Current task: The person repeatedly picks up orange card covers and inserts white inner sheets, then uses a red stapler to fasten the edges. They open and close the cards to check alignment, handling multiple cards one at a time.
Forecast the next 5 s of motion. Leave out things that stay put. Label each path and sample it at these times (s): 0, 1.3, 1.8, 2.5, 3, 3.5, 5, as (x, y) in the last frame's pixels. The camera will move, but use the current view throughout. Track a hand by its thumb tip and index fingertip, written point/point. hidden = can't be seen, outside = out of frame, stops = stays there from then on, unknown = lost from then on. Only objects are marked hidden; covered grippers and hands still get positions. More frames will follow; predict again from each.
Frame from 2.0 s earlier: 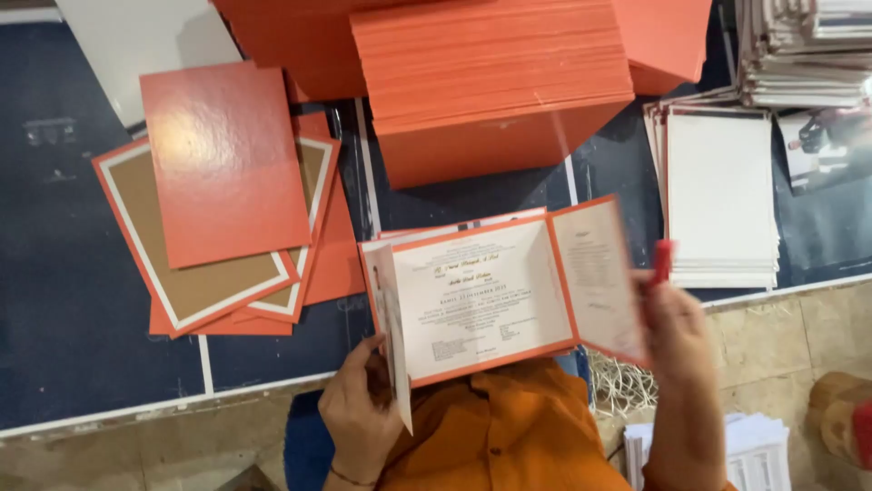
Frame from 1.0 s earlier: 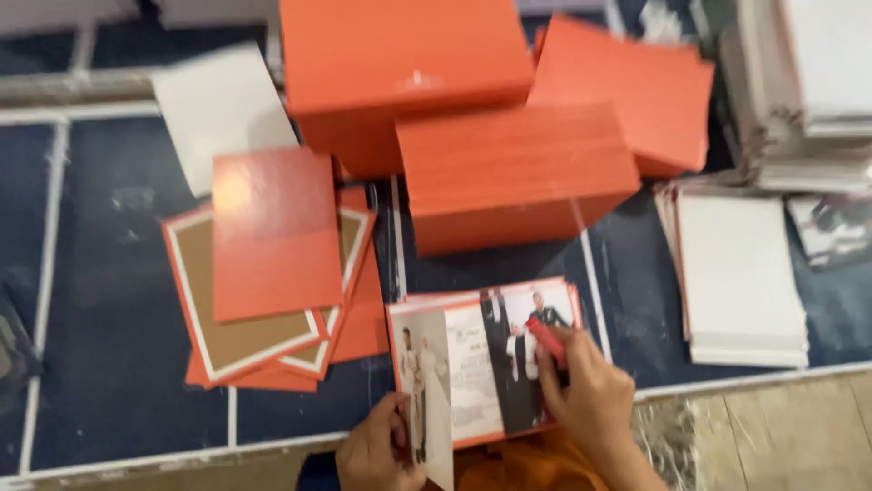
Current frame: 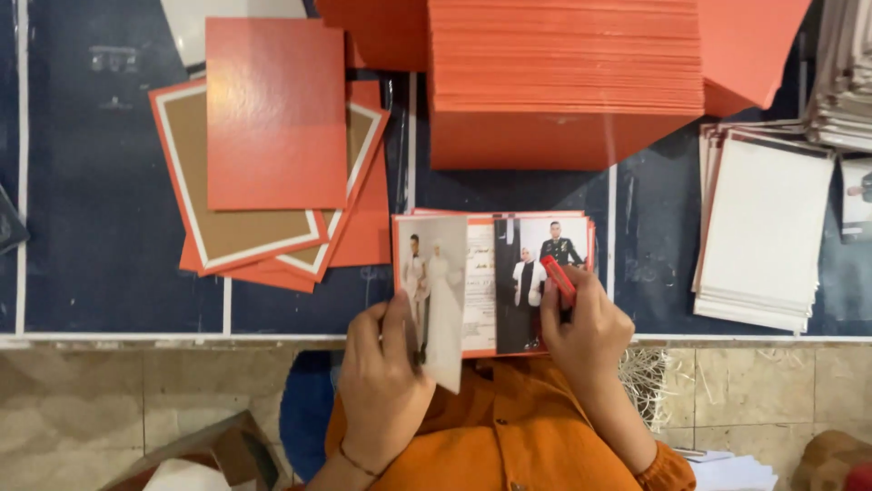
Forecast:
red stick-shaped tool: (559, 278) (552, 274) (541, 272) (526, 268) (520, 258) (524, 273) (661, 297)
folded wedding photo insert: (488, 286) (498, 283) (491, 286) (497, 290) (517, 279) (511, 286) (608, 282)
left hand: (415, 328)/(403, 299) (431, 236)/(403, 240) (422, 233)/(388, 232) (405, 227)/(400, 244) (469, 280)/(462, 289) (486, 309)/(474, 312) (534, 310)/(507, 242)
right hand: (553, 281)/(566, 276) (549, 279)/(558, 269) (546, 281)/(554, 266) (539, 284)/(545, 263) (543, 273)/(549, 258) (536, 280)/(540, 266) (605, 332)/(577, 351)

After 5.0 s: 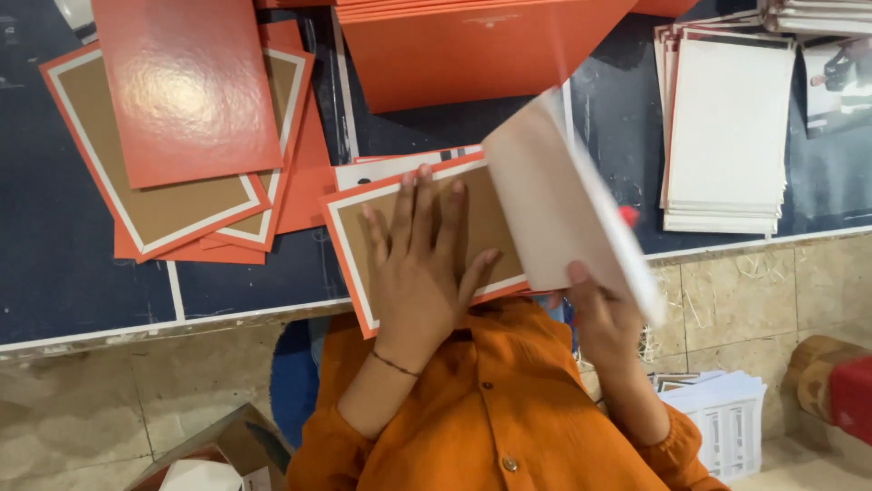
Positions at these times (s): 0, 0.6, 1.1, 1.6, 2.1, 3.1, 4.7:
red stick-shaped tool: (627, 218) (614, 222) (603, 241) (591, 262) (629, 206) (577, 366) (536, 211)
folded wedding photo insert: (572, 211) (528, 216) (476, 234) (461, 230) (448, 229) (426, 256) (444, 259)
orange card cover with brown panel: (443, 239) (430, 246) (408, 249) (402, 257) (400, 264) (446, 222) (446, 222)
left hand: (496, 249)/(458, 180) (525, 259)/(485, 191) (536, 260)/(485, 199) (549, 273)/(488, 199) (527, 273)/(516, 241) (278, 262)/(337, 230) (347, 287)/(331, 325)
right hand: (575, 263)/(549, 287) (619, 225)/(576, 209) (572, 276)/(567, 274) (580, 265)/(577, 257) (587, 222)/(593, 218) (569, 314)/(562, 308) (543, 209)/(540, 173)

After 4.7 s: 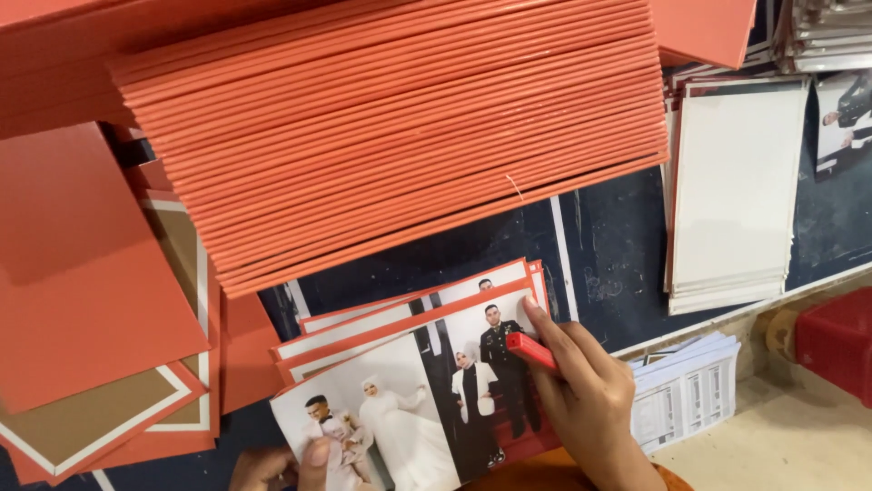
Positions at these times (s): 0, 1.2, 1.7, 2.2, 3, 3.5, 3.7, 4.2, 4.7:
red stick-shaped tool: (533, 352) (536, 339) (536, 336) (555, 333) (539, 323) (622, 346) (604, 345) (586, 351) (563, 344)
folded wedding photo insert: (429, 402) (434, 396) (431, 396) (446, 399) (448, 388) (436, 392) (439, 388) (435, 382) (436, 376)
orange card cover with brown panel: (422, 375) (422, 375) (422, 375) (422, 375) (422, 375) (437, 389) (440, 387) (437, 381) (438, 377)
left hand: (322, 431)/(311, 480) (324, 427)/(326, 474) (332, 421)/(332, 468) (331, 413)/(327, 436) (338, 396)/(323, 453) (333, 394)/(317, 429) (333, 390)/(316, 425) stops
right hand: (539, 340)/(533, 306) (538, 329)/(535, 294) (540, 325)/(530, 293) (541, 314)/(542, 289) (546, 326)/(535, 281) (571, 358)/(558, 322) (558, 384)/(563, 376) (559, 391)/(572, 402) (551, 379)/(607, 393)

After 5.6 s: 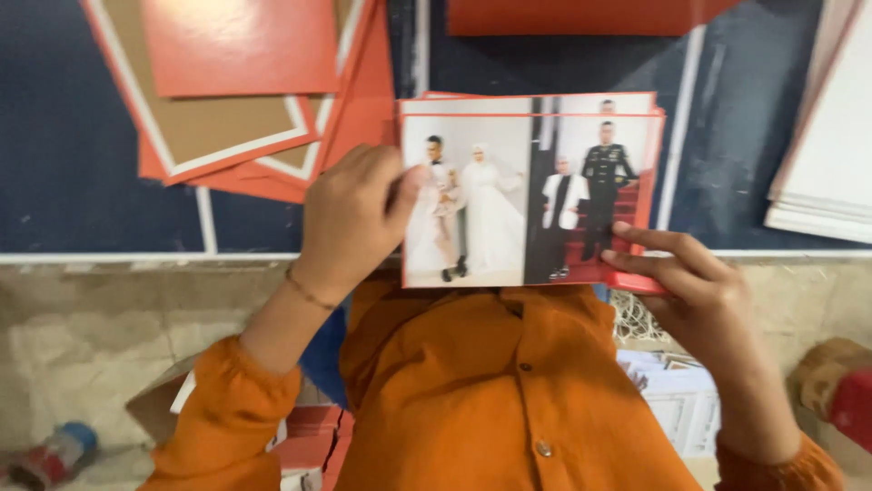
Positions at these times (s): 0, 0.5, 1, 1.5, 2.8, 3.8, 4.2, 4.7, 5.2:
red stick-shaped tool: (638, 284) (614, 280) (601, 273) (628, 139) (600, 148) (396, 190) (504, 256) (693, 223) (557, 238)
folded wedding photo insert: (527, 199) (520, 203) (521, 205) (524, 206) (515, 206) (531, 188) (547, 183) (550, 192) (536, 192)
orange card cover with brown panel: (527, 199) (522, 202) (521, 206) (526, 205) (512, 205) (531, 188) (549, 183) (552, 192) (538, 193)
left hand: (418, 170)/(392, 184) (424, 175)/(386, 197) (416, 178)/(394, 190) (438, 187)/(437, 167) (436, 221)/(437, 197) (456, 291)/(378, 230) (495, 214)/(522, 172) (515, 293)/(519, 180) (441, 257)/(416, 250)
right hand: (628, 275)/(610, 257) (627, 296)/(598, 247) (623, 290)/(607, 254) (650, 156)/(640, 123) (614, 163)/(612, 130) (442, 195)/(397, 178) (521, 283)/(519, 253) (701, 245)/(713, 208) (539, 254)/(584, 211)

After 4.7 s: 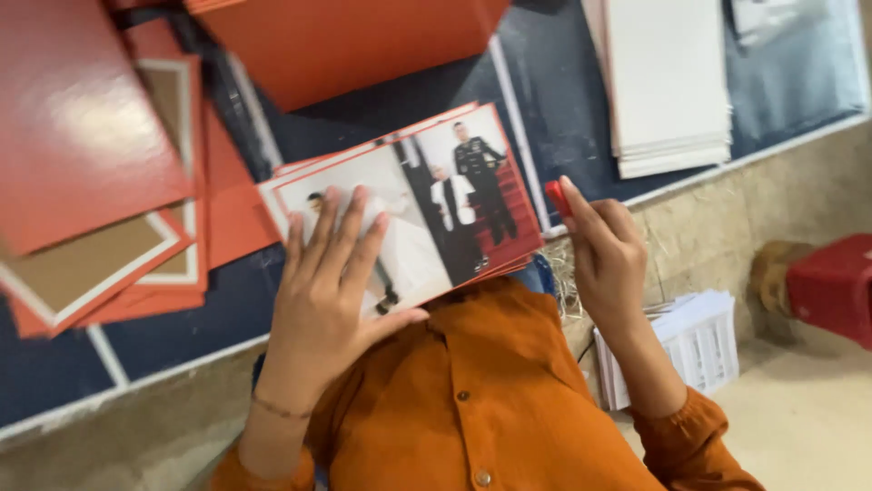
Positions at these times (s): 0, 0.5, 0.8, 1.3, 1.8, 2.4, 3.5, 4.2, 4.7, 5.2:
red stick-shaped tool: (559, 199) (446, 252) (761, 156) (396, 131) (443, 271) (441, 213) (643, 131) (658, 152) (615, 355) (474, 389)
folded wedding photo insert: (416, 215) (406, 220) (415, 222) (406, 222) (410, 220) (405, 226) (435, 222) hidden hidden hidden
folded wedding photo insert: (665, 68) (665, 68) (665, 68) (665, 68) (665, 68) (665, 68) (665, 68) (674, 43) (533, 90) (557, 138)
orange card cover with brown panel: (416, 215) (406, 220) (415, 222) (406, 222) (410, 220) (405, 226) (435, 222) hidden hidden hidden
orange card cover with brown panel: hidden (364, 43) (364, 43) (364, 43) (364, 43) (364, 43) (421, 30) (416, 212) (386, 230) (386, 230)
left hand: (427, 314)/(385, 214) (341, 306)/(314, 309) (332, 318)/(287, 303) (343, 308)/(313, 295) (333, 305)/(313, 295) (360, 175)/(349, 147) (328, 31)/(346, 33) (394, 319)/(409, 276) (497, 318)/(507, 254) (436, 334)/(469, 311)
right hand: (574, 215)/(567, 181) (439, 271)/(459, 220) (689, 164)/(778, 113) (435, 168)/(395, 127) (480, 298)/(443, 264) (453, 229)/(422, 208) (624, 154)/(643, 128) (634, 138)/(645, 134) (628, 307)/(612, 263) (463, 352)/(473, 348)

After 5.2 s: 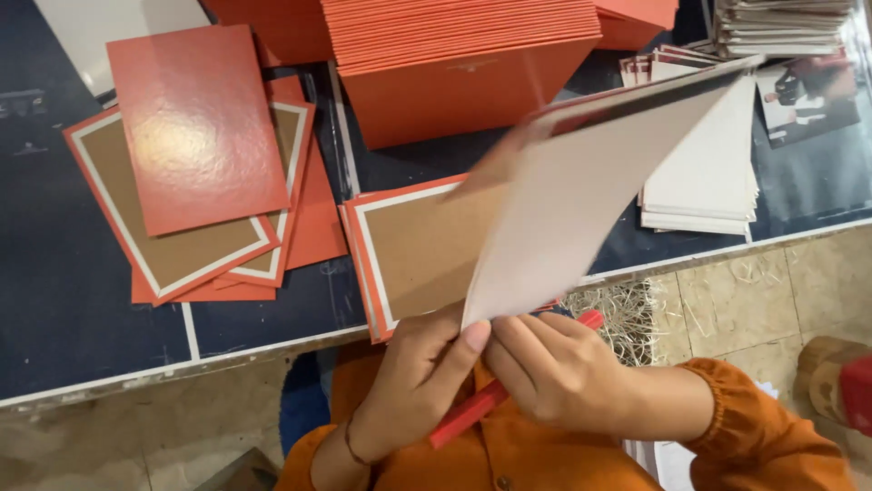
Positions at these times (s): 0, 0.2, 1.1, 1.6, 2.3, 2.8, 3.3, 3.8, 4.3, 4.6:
red stick-shaped tool: (504, 387) (476, 415) (515, 341) (575, 292) (635, 244) (766, 304) (650, 296) (558, 259) (553, 252) (553, 252)
folded wedding photo insert: (593, 184) (554, 242) (542, 272) (304, 284) (431, 304) (601, 339) (477, 254) (452, 239) (447, 231) (447, 233)
orange card cover with brown panel: (443, 252) (443, 252) (443, 252) (443, 252) (443, 252) (449, 231) (444, 219) stops
left hand: (480, 330)/(506, 321) (399, 425)/(472, 336) (467, 378)/(472, 334) (228, 306)/(193, 290) (393, 377)/(241, 284) (453, 288)/(452, 240) (377, 305)/(379, 309) (369, 310)/(365, 330) stops
right hand: (500, 351)/(505, 355) (440, 374)/(456, 369) (453, 377)/(470, 378) unknown

